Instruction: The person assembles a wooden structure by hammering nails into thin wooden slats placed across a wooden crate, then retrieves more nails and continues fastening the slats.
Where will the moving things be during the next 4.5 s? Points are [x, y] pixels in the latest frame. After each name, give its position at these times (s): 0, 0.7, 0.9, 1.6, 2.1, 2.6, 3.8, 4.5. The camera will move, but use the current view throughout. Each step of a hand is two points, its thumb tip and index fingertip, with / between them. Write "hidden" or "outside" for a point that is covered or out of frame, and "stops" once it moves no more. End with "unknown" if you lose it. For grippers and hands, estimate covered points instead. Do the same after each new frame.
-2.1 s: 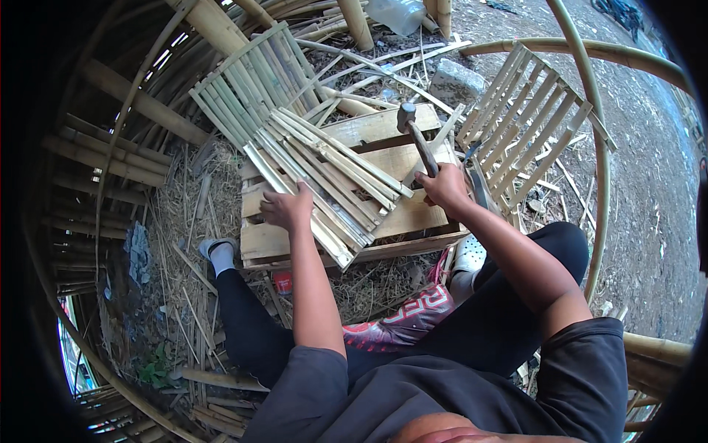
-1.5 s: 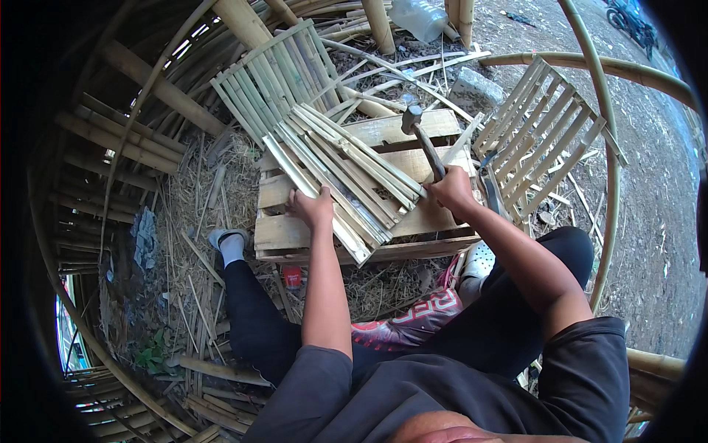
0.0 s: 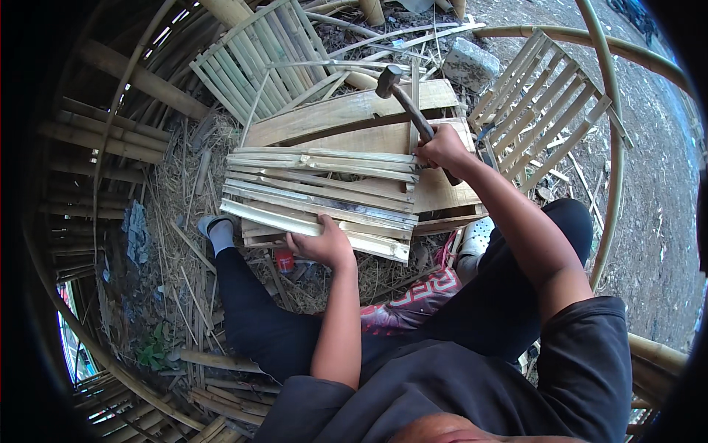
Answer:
hammer with wooden handle: [415, 114] [432, 133] [448, 149] [446, 161] [442, 164] [444, 140] [459, 170] [441, 161]
left hand: [319, 217]/[291, 227] [387, 160]/[388, 141] [388, 159]/[388, 141] [386, 157]/[386, 140] stops
right hand: [418, 150]/[424, 147] [438, 151]/[456, 174] [461, 172]/[475, 194] [456, 182]/[475, 205] [454, 183]/[473, 201] [456, 167]/[471, 191] [465, 171]/[463, 202] [452, 186]/[467, 209]

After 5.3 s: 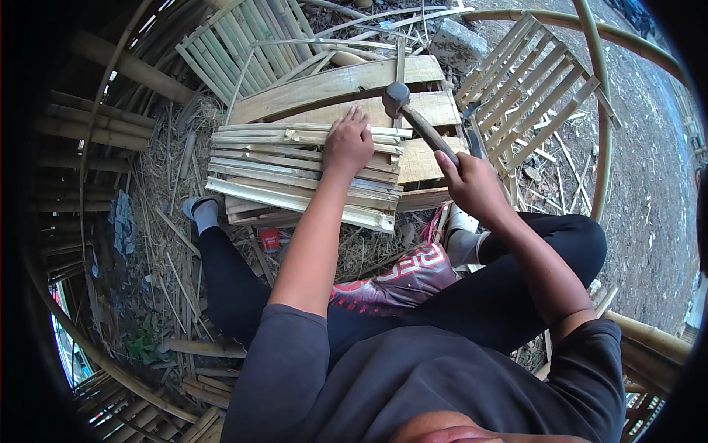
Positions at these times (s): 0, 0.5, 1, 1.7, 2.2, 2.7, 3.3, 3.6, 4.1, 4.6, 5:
hammer with wooden handle: [428, 133] [430, 117] [431, 140] [429, 144] [432, 132] [435, 126] [430, 139] [430, 141] [426, 139] [424, 135] [435, 112]
right hand: [437, 156]/[454, 182] [439, 151]/[457, 173] [440, 156]/[457, 181] [439, 165]/[458, 182] [440, 163]/[459, 178] [447, 151]/[463, 175] [440, 161]/[459, 179] [441, 160]/[460, 180] [437, 160]/[458, 180] [436, 155]/[456, 178] [435, 147]/[453, 164]

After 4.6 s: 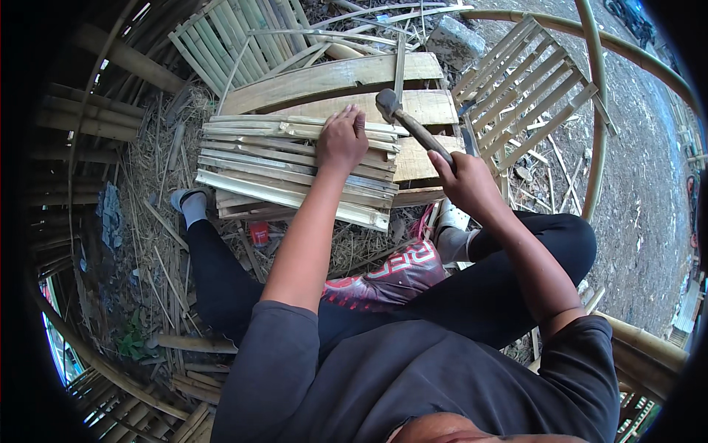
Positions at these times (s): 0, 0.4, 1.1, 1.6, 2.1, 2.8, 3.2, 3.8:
hammer with wooden handle: [420, 133] [434, 111] [421, 112] [425, 118] [418, 142] [418, 119] [426, 121] [434, 117]

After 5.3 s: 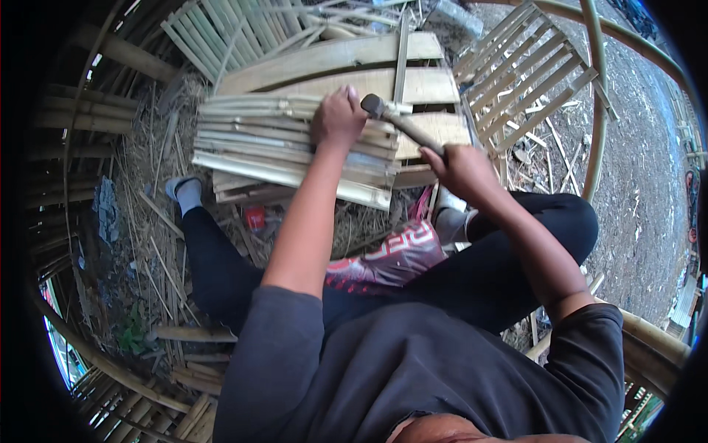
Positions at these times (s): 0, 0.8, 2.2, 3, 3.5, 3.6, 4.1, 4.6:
hammer with wooden handle: [413, 132] [445, 99] [418, 115] [414, 111] [398, 102] [398, 102] [403, 104] [412, 114]
left hand: [349, 91]/[345, 94] [354, 101]/[351, 98] [347, 93]/[340, 68] [351, 89]/[343, 66] [354, 94]/[348, 69] [357, 94]/[349, 70] [349, 94]/[340, 67] [347, 91]/[341, 68]
right hand: [420, 150]/[446, 169] [446, 107]/[457, 140] [429, 129]/[455, 155] [411, 115]/[436, 151] [392, 113]/[419, 135] [395, 115]/[422, 135] [410, 117]/[426, 128] [419, 125]/[445, 155]

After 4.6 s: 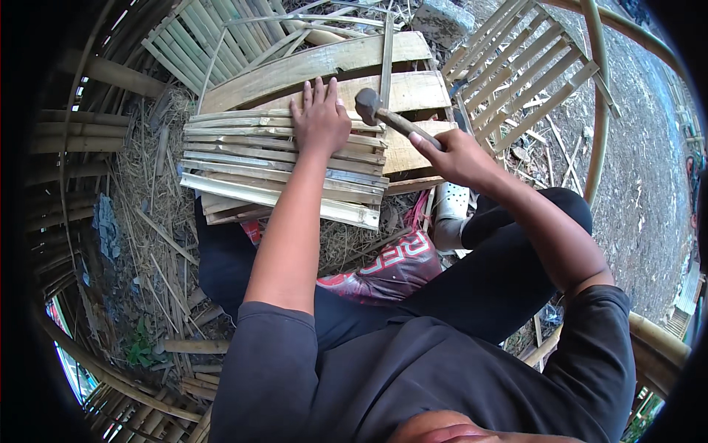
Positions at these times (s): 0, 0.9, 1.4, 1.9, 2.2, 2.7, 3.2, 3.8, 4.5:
hammer with wooden handle: [404, 126] [410, 128] [401, 110] [418, 104] [401, 121] [415, 104] [417, 116] [409, 128] [414, 128]
right hand: [411, 139]/[441, 167] [414, 137]/[445, 162] [414, 123]/[445, 160] [422, 115]/[455, 159] [406, 129]/[444, 162] [422, 120]/[452, 157] [415, 135]/[438, 153] [415, 139]/[445, 165] [417, 136]/[451, 166]

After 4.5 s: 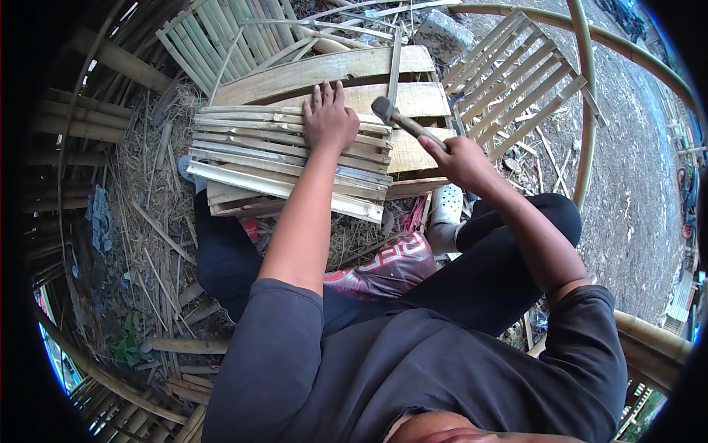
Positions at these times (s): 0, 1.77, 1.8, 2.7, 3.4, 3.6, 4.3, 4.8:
hammer with wooden handle: [417, 130] [442, 100] [443, 99] [432, 116] [436, 121] [423, 125] stops
left hand: [343, 106]/[334, 80] [368, 114]/[372, 95] [375, 119]/[381, 102] [382, 125]/[381, 119] [347, 128]/[349, 110] [267, 175]/[273, 165] [246, 230]/[249, 228] [246, 227]/[246, 223]
right hand: [419, 138]/[447, 167] [439, 112]/[457, 135] [440, 111]/[459, 130] [427, 132]/[439, 138] [435, 132]/[443, 130] [402, 185]/[430, 188] [313, 259]/[303, 256] [340, 266]/[347, 259]

